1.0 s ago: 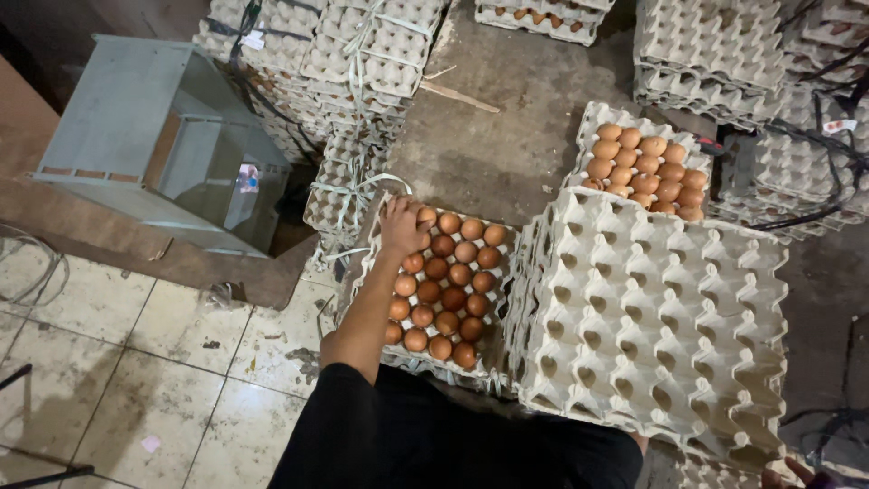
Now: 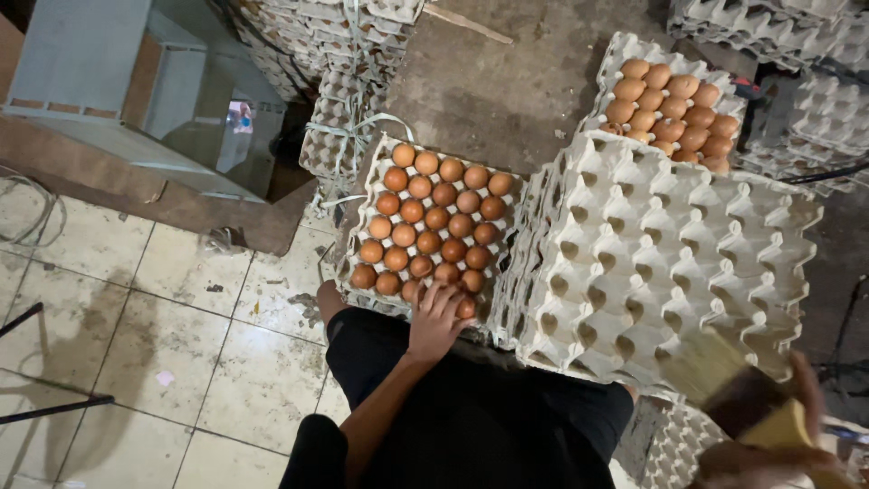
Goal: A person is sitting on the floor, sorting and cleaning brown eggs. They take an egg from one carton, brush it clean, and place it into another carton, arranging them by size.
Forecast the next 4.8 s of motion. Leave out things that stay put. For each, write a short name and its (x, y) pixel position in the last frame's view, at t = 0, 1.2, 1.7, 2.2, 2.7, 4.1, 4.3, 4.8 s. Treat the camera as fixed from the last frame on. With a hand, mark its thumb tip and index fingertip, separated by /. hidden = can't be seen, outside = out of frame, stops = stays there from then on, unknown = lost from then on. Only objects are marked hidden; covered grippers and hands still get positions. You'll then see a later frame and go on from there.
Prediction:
brush with yellow and purple handle: (777, 424) (655, 442) (675, 428) (666, 405) (684, 419) (792, 442) (699, 433) (740, 413)
brown egg: (464, 307) (533, 346) (536, 352) (525, 344) (532, 344) (553, 350) (531, 333) (552, 329)
left hand: (477, 326)/(462, 303) (524, 338)/(548, 333) (534, 354)/(554, 335) (556, 372)/(538, 327) (562, 366)/(552, 328) (581, 401)/(570, 334) (558, 381)/(540, 313) (576, 358)/(579, 321)
right hand: (810, 454)/(781, 358) (579, 420)/(566, 380) (597, 405)/(585, 369) (614, 368)/(605, 333) (605, 395)/(593, 356) (681, 410)/(656, 373) (624, 412)/(608, 372) (687, 367)/(688, 345)

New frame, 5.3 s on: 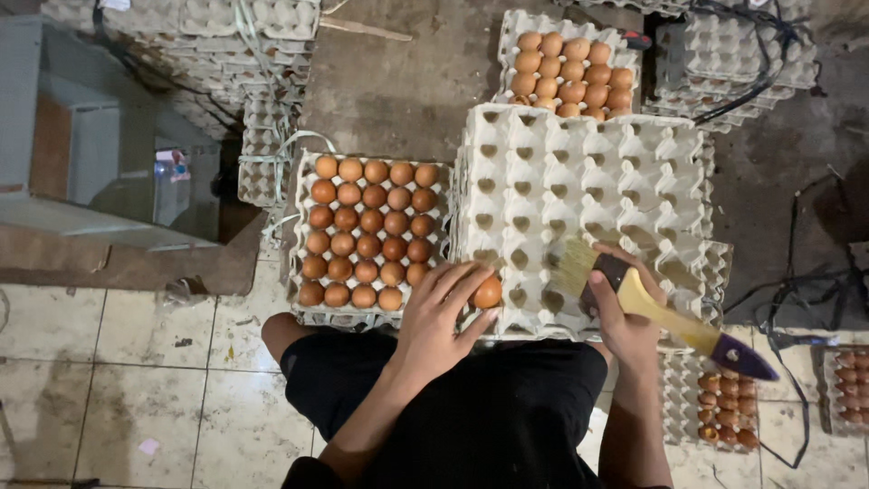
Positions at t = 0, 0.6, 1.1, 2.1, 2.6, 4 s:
brush with yellow and purple handle: (649, 306) (652, 304) (654, 291) (651, 288) (659, 292) (612, 410)
brown egg: (390, 299) (390, 299) (390, 299) (390, 299) (390, 296) (473, 331)
left hand: (498, 316)/(494, 276) (507, 322)/(492, 281) (493, 325)/(483, 281) (486, 321)/(472, 274) (404, 316)/(382, 297) (453, 327)/(486, 313)
right hand: (599, 279)/(603, 255) (597, 280)/(601, 259) (606, 272)/(622, 258) (610, 271)/(632, 261) (616, 276)/(635, 276) (565, 386)/(561, 343)

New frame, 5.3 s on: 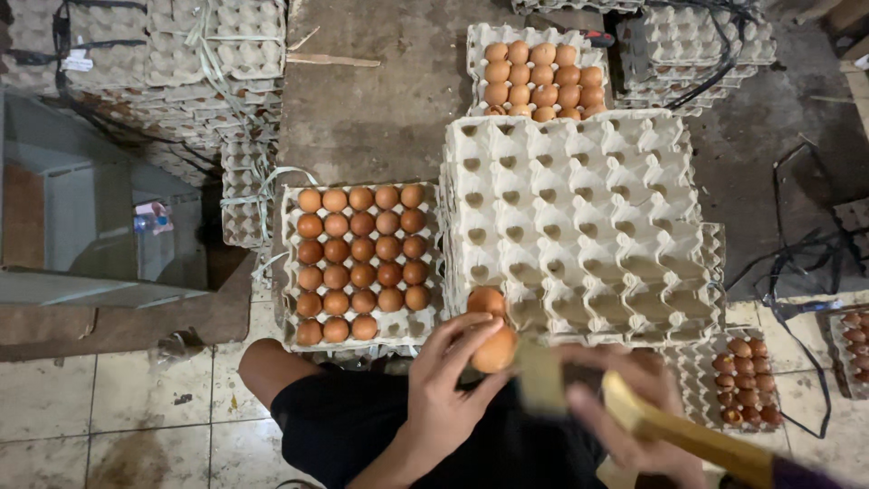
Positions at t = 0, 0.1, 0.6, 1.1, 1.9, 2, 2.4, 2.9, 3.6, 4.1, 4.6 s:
brush with yellow and purple handle: (645, 418) (636, 423) (677, 410) (629, 444) (647, 392) (665, 423) (622, 426) (607, 426) (601, 368) (592, 381) (571, 408)
brown egg: (492, 348) (502, 353) (497, 361) (482, 360) (499, 365) (499, 376) (486, 335) (532, 310) (521, 308) stops
brown egg: (363, 326) (363, 326) (363, 326) (363, 326) (363, 326) (363, 326) (363, 326) (363, 326) (363, 326) (358, 327) (405, 349)
left hand: (512, 368)/(499, 329) (504, 365)/(504, 336) (524, 402)/(507, 336) (490, 381)/(499, 343) (511, 407)/(497, 347) (508, 409)/(502, 353) (497, 360)/(485, 314) (547, 335)/(534, 295) (378, 331)/(353, 311) (369, 334)/(350, 323) (386, 357)/(407, 333)
right hand: (575, 406)/(549, 367) (565, 406)/(547, 370) (611, 385)/(607, 345) (565, 431)/(549, 390) (578, 388)/(565, 353) (588, 407)/(568, 369) (552, 425)/(530, 399) (559, 416)/(545, 391) (579, 378)/(567, 346) (557, 383)/(552, 356) (523, 404)/(511, 370)

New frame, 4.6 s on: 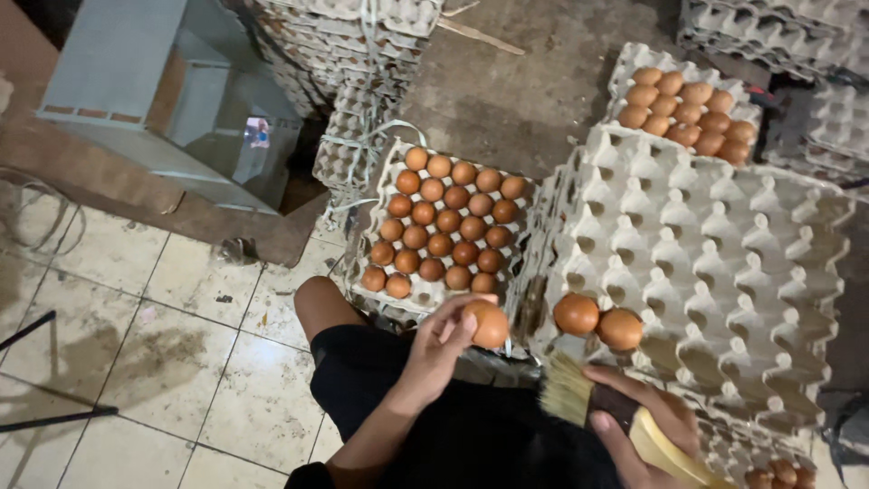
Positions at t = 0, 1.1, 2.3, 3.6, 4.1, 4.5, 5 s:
brush with yellow and purple handle: (654, 443) (655, 469) (667, 445) (720, 443) (784, 473) (778, 460) outside
brown egg: (485, 323) (527, 359) (550, 370) (580, 358) (621, 363) (627, 335) (693, 343)
left hand: (473, 323)/(494, 310) (534, 372)/(550, 354) (560, 385)/(560, 346) (595, 389)/(591, 344) (635, 410)/(634, 344) (650, 385)/(657, 325) (704, 383)/(707, 333)
right hand: (601, 420)/(596, 382) (593, 453)/(575, 413) (612, 417)/(609, 378) (663, 410)/(670, 379) (708, 426)/(694, 376) (702, 419)/(685, 363) (850, 368)/(859, 332)

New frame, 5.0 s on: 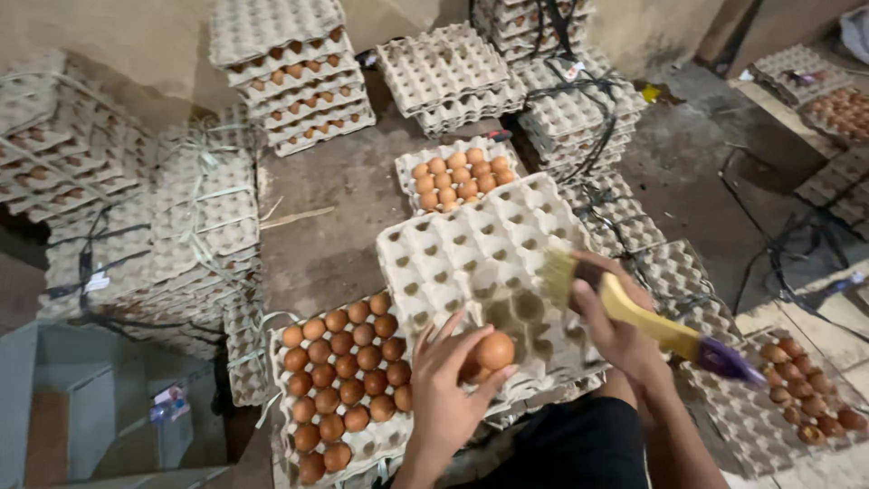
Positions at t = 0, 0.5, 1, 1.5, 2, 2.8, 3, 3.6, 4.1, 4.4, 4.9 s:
brush with yellow and purple handle: (635, 312) (610, 303) (610, 304) (618, 276) (607, 282) (529, 384) (523, 410) (522, 334) (521, 340) (547, 334) (547, 346)
brown egg: (337, 458) (337, 458) (337, 458) (337, 458) (316, 454) (408, 356) (407, 369) (418, 339) (409, 344) (416, 343) (416, 343)
left hand: (513, 374)/(490, 339) (525, 379)/(509, 342) (488, 374)/(477, 345) (343, 453)/(318, 443) (322, 465)/(297, 463) (365, 370)/(410, 354) (368, 393)/(407, 358) (432, 355)/(393, 339) (427, 390)/(390, 338) (424, 389)/(405, 327) (431, 385)/(404, 333)
right hand: (574, 298)/(568, 270) (557, 288)/(549, 272) (558, 289)/(554, 271) (585, 273)/(599, 265) (573, 280)/(582, 270) (465, 401)/(450, 378) (463, 423)/(447, 398) (464, 337)/(452, 317) (456, 383)/(431, 365) (469, 379)/(445, 360) (475, 396)/(448, 376)

